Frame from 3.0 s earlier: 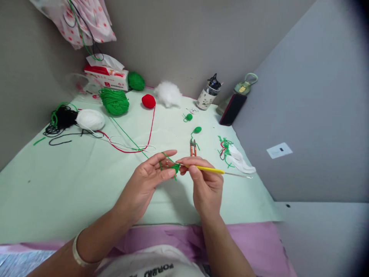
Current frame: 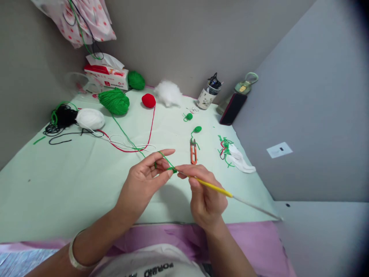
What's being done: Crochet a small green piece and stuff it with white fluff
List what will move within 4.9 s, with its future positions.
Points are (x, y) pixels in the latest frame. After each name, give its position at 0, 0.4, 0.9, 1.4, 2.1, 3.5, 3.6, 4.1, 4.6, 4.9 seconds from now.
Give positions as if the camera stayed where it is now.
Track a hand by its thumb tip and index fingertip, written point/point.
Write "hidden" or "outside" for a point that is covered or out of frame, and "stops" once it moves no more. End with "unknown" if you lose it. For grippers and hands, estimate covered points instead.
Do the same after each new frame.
yellow-handled crochet hook: (216, 189) (197, 206) (210, 172) (211, 167) (209, 197) (213, 164) (214, 164) (200, 200) (216, 172) (210, 171)
left hand: (175, 168)/(174, 151) (176, 171)/(174, 153) (180, 170)/(180, 154) (176, 166)/(177, 153) (177, 169)/(175, 153) (178, 169)/(179, 158) (177, 170)/(178, 159) (177, 171)/(175, 153) (178, 169)/(179, 158) (179, 171)/(179, 162)
right hand: (190, 180)/(181, 173) (180, 182)/(171, 174) (191, 168)/(183, 166) (195, 164)/(185, 163) (184, 181)/(175, 174) (201, 164)/(190, 165) (203, 164)/(192, 165) (183, 179)/(171, 173) (198, 167)/(189, 165) (188, 169)/(185, 167)

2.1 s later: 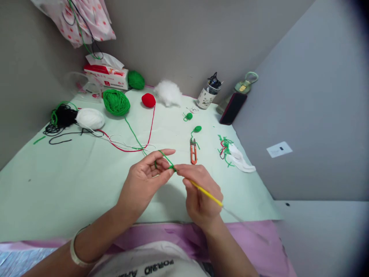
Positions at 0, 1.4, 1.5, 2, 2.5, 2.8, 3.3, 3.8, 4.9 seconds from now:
yellow-handled crochet hook: (209, 195) (212, 164) (213, 164) (200, 199) (216, 171) (210, 170) (216, 165) (220, 184) (214, 163)
left hand: (177, 168)/(175, 153) (178, 168)/(179, 157) (177, 169)/(178, 158) (177, 170)/(175, 152) (177, 168)/(179, 157) (179, 170)/(179, 161) (179, 169)/(177, 154) stops
right hand: (184, 180)/(174, 173) (201, 164)/(190, 164) (202, 163)/(191, 164) (182, 179)/(171, 172) (198, 166)/(189, 164) (188, 169)/(184, 166) (199, 166)/(190, 166) (192, 173)/(183, 167) (199, 164)/(190, 166)

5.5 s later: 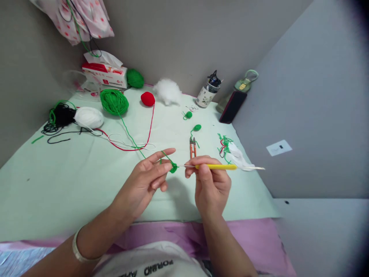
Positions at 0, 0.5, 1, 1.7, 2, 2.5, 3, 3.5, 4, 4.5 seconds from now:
yellow-handled crochet hook: (219, 167) (208, 186) (185, 149) (214, 126) (210, 128) (202, 136) (202, 134) (205, 129) (205, 130) (211, 127)
small green crochet piece: (173, 167) (175, 170) (160, 159) (182, 133) (183, 132) (177, 135) stops
short green yarn scrap: hidden hidden (175, 166) (182, 170) (192, 158) (211, 132) stops
left hand: (177, 164)/(177, 151) (178, 165)/(180, 155) (165, 155)/(162, 156) (190, 127)/(183, 129) (189, 125)/(186, 129) (179, 130)/(178, 125) stops
right hand: (199, 164)/(190, 164) (188, 172)/(180, 167) (177, 165)/(174, 157) (186, 171)/(181, 169) (219, 152)/(213, 142) (183, 133)/(180, 127) (181, 131)/(182, 130) (185, 129)/(183, 128) (189, 129)/(182, 127) (197, 127)/(187, 130)

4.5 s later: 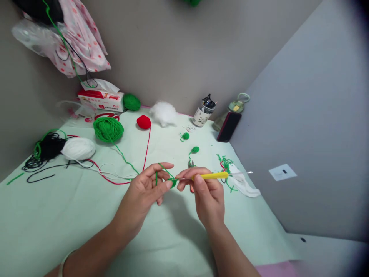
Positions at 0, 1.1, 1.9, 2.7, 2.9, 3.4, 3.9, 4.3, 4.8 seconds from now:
yellow-handled crochet hook: (212, 176) (213, 181) (207, 183) (201, 212) (213, 182) (218, 179) (210, 175) (185, 218) (211, 186)
right hand: (195, 174)/(184, 179) (192, 176)/(183, 178) (188, 178)/(180, 178) (184, 189)/(173, 185) (192, 178)/(183, 181) (197, 177)/(187, 176) (195, 174)/(185, 180) (179, 193)/(167, 186) (184, 182)/(175, 179)

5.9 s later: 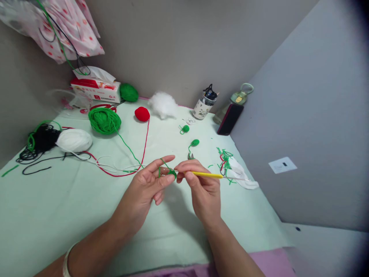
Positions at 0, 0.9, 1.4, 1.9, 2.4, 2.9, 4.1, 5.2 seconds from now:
yellow-handled crochet hook: (208, 175) (208, 165) (207, 197) (206, 176) (212, 168) (205, 170) (183, 220) (207, 175)
left hand: (179, 173)/(176, 157) (174, 174)/(174, 162) (175, 175)/(169, 156) (177, 174)/(176, 160) (171, 170)/(173, 162) (175, 175)/(173, 159) (173, 175)/(176, 161) (177, 178)/(175, 162)
right hand: (186, 172)/(178, 172) (193, 165)/(184, 169) (180, 184)/(169, 180) (186, 171)/(177, 172) (194, 167)/(185, 168) (187, 169)/(179, 168) (174, 188)/(161, 185) (184, 171)/(177, 170)

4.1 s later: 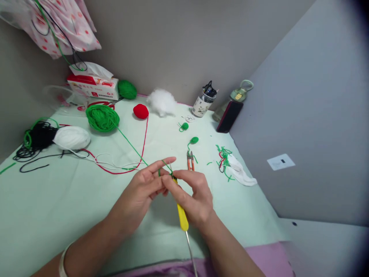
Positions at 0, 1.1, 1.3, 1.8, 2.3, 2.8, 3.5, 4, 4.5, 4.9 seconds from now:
yellow-handled crochet hook: (182, 215) (207, 171) (208, 164) (213, 184) (201, 202) (206, 174) (205, 174) (212, 175) (210, 194) (208, 194)
right hand: (174, 185)/(161, 182) (184, 168)/(176, 167) (194, 164)/(182, 168) (187, 178)/(176, 177) (178, 182)/(166, 180) (184, 169)/(175, 168) (183, 170)/(176, 170) (191, 173)/(180, 173) (184, 182)/(172, 180) (183, 179)/(173, 176)

